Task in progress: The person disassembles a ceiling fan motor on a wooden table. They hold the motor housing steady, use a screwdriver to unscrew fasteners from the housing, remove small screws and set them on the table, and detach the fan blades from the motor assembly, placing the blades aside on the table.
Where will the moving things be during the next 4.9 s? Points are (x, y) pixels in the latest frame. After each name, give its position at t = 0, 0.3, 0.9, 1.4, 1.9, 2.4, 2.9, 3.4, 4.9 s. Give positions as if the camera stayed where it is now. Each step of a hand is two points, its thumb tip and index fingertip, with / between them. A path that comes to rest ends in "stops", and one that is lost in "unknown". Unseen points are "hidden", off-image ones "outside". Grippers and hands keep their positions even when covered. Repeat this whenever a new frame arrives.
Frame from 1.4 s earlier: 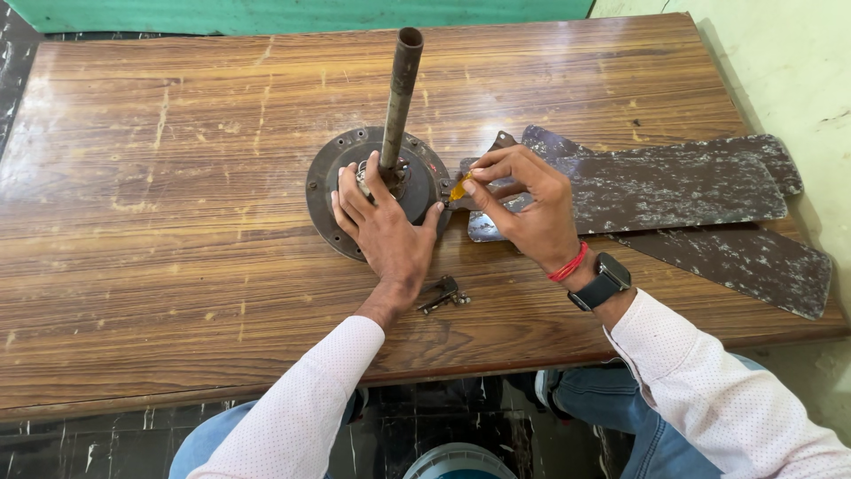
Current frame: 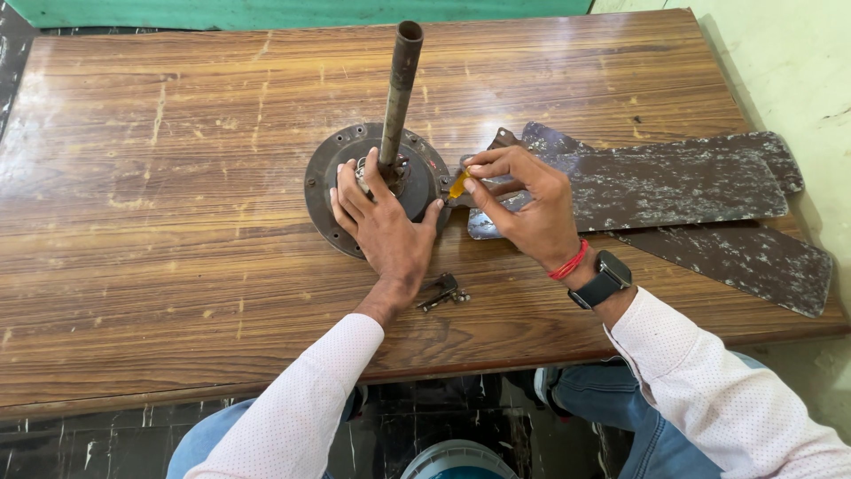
yellow-handled screwdriver: (460, 184) (460, 185) (461, 183) (461, 182) (461, 185) (464, 187) (496, 186) (503, 248) (527, 240)
round fan motor with downrod: (378, 190) (378, 191) (377, 190) (377, 191) (378, 189) (378, 189) (391, 191) (390, 207) (376, 213)
speckled brown fan blade: (637, 189) (637, 189) (637, 189) (637, 189) (637, 189) (637, 189) (637, 189) (637, 189) (332, 43)
left hand: (442, 200)/(369, 150) (442, 200)/(369, 150) (442, 201)/(369, 151) (442, 201)/(370, 150) (441, 200)/(369, 150) (443, 199)/(371, 150) (438, 198)/(383, 144) (402, 164)/(399, 150) (394, 153)/(368, 151)
right hand: (470, 184)/(474, 174) (466, 186)/(473, 174) (467, 187)/(474, 174) (466, 186)/(464, 159) (463, 189)/(462, 164) (464, 190)/(465, 169) (508, 181)/(513, 158) (515, 237)/(514, 214) (507, 238)/(505, 238)

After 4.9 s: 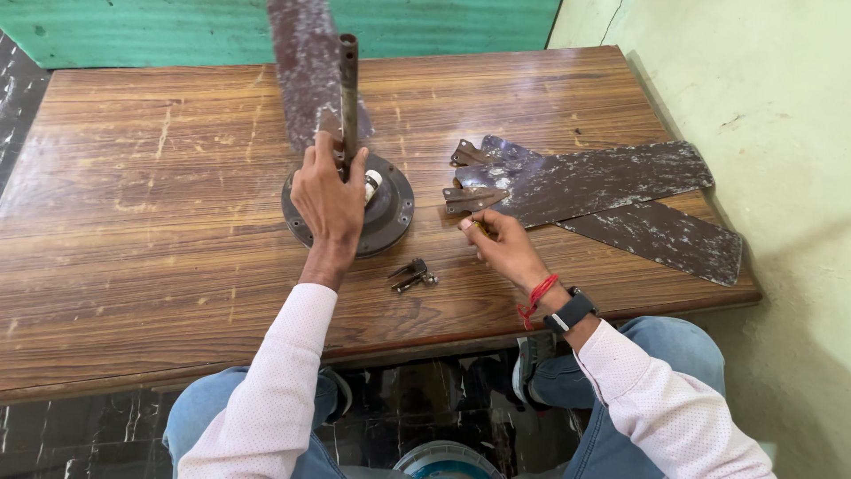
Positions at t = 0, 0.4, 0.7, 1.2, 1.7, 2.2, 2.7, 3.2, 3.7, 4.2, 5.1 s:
yellow-handled screwdriver: (481, 228) hidden hidden hidden hidden hidden hidden hidden hidden hidden (460, 187)
round fan motor with downrod: (348, 204) (349, 202) (351, 203) (349, 193) (347, 190) (364, 184) stops
speckled brown fan blade: (312, 67) (270, 90) (265, 84) (268, 85) (265, 82) (294, 82) (286, 85) (284, 91) (288, 91) (294, 88) (291, 84)
speckled brown fan blade: (592, 182) (592, 182) (592, 182) (589, 169) (565, 164) (557, 174) (553, 167) (547, 168) (546, 168) (550, 167) (570, 177)
left hand: (363, 152)/(341, 151) (342, 148)/(323, 143) (407, 201)/(339, 133) (398, 255)/(330, 121) (398, 239)/(342, 140) (429, 233)/(363, 139) (422, 202)/(363, 155) (419, 199)/(363, 157) (419, 198)/(364, 153) (404, 176)/(331, 128) (401, 176)/(329, 129)
right hand: (463, 225)/(463, 228) (466, 224)/(456, 223) (495, 188)/(482, 184) (463, 218)/(455, 177) (443, 207)/(437, 173) (431, 209)/(424, 175) (432, 207)/(425, 171) (430, 206)/(426, 172) (430, 206)/(423, 170) (445, 186)/(430, 153) (466, 204)/(440, 158)

